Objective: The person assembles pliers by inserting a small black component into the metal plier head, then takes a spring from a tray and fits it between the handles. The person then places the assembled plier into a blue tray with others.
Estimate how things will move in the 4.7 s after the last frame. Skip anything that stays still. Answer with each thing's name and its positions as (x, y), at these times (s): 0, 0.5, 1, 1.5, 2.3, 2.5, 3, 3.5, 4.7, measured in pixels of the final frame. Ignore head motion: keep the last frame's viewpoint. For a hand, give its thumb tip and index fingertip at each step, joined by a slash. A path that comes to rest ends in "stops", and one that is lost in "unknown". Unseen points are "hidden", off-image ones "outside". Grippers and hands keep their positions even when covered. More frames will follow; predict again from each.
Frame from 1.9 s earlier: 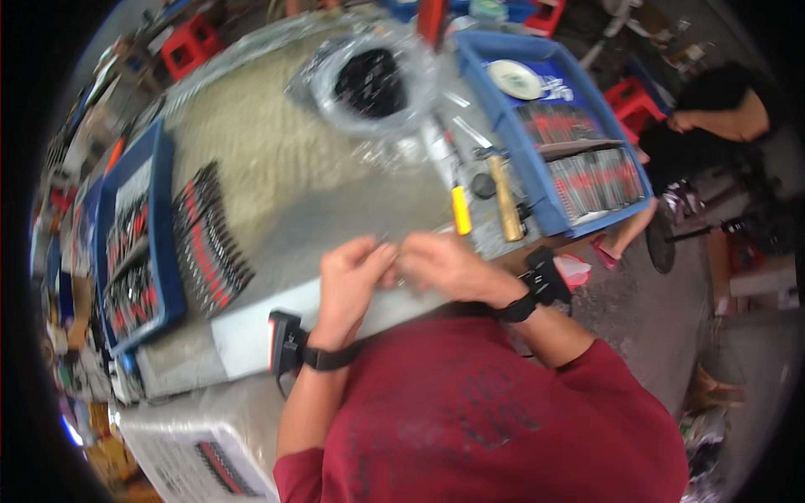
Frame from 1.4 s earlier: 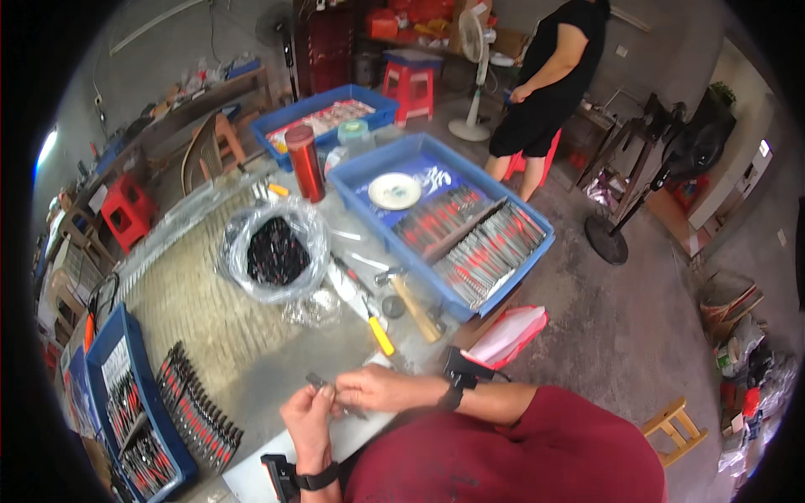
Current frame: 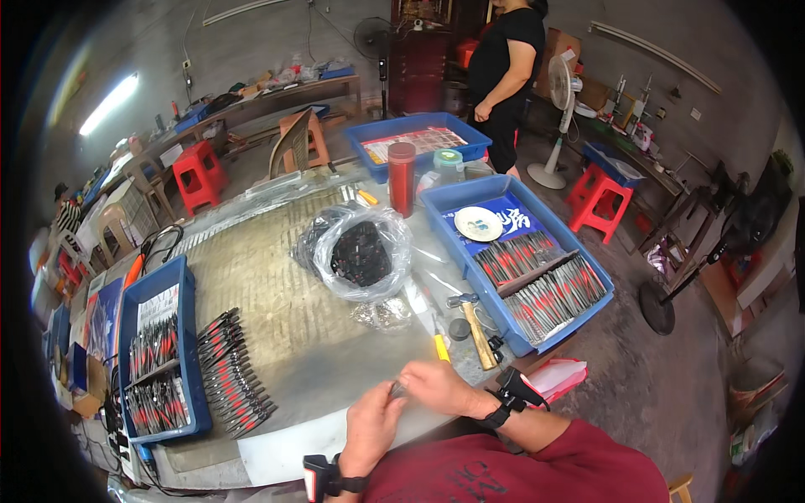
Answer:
small metal pliers: (396, 391) (383, 390) (379, 393) (374, 393) (378, 394) (382, 392) stops
left hand: (400, 398)/(394, 389) (384, 398)/(376, 397) (377, 402)/(371, 400) (373, 401)/(367, 397) (375, 403)/(370, 399) (379, 401)/(374, 397) stops
right hand: (400, 380)/(404, 380) (405, 382)/(411, 383) (408, 388)/(413, 390) (402, 389)/(405, 388) (406, 387)/(414, 390) (407, 388)/(413, 387) (410, 383)/(414, 383) (638, 260)/(648, 236) (560, 297)/(560, 287)

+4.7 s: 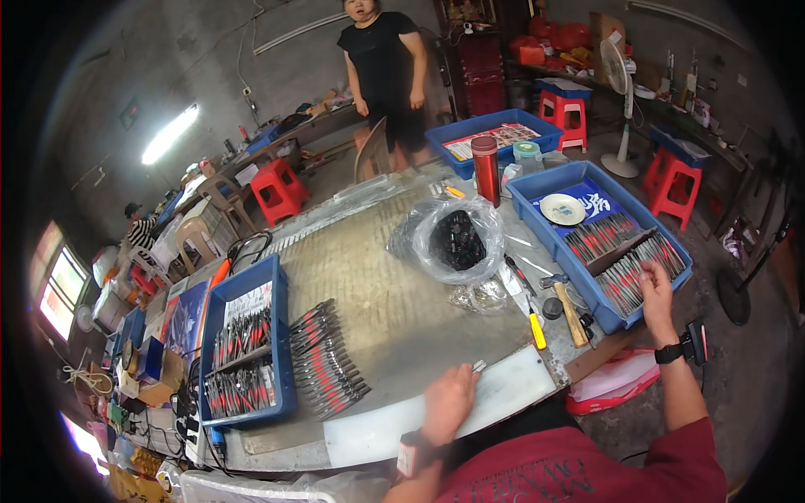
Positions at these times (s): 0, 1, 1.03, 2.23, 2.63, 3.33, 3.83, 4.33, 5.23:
right hand: (643, 274)/(642, 264) (628, 288)/(628, 286) (628, 288)/(628, 286) (623, 290)/(624, 290) (620, 290)/(620, 293) (615, 291)/(615, 294) (612, 290)/(611, 293) (611, 289)/(611, 289) (606, 304)/(610, 309)

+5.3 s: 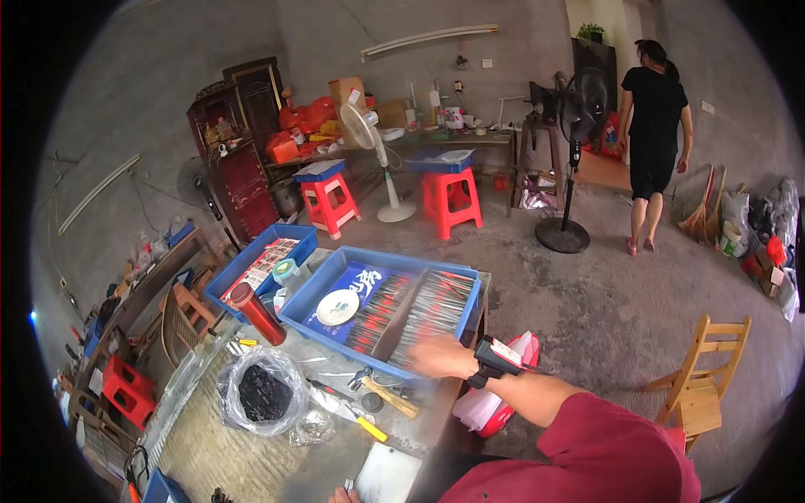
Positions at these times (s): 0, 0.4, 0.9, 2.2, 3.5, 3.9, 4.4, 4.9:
right hand: (420, 364)/(427, 364) (412, 361)/(416, 355) (426, 285)/(423, 269) (423, 366)/(427, 357) (423, 364)/(429, 353) (422, 362)/(433, 354) (423, 362)/(425, 350) (424, 361)/(427, 351)

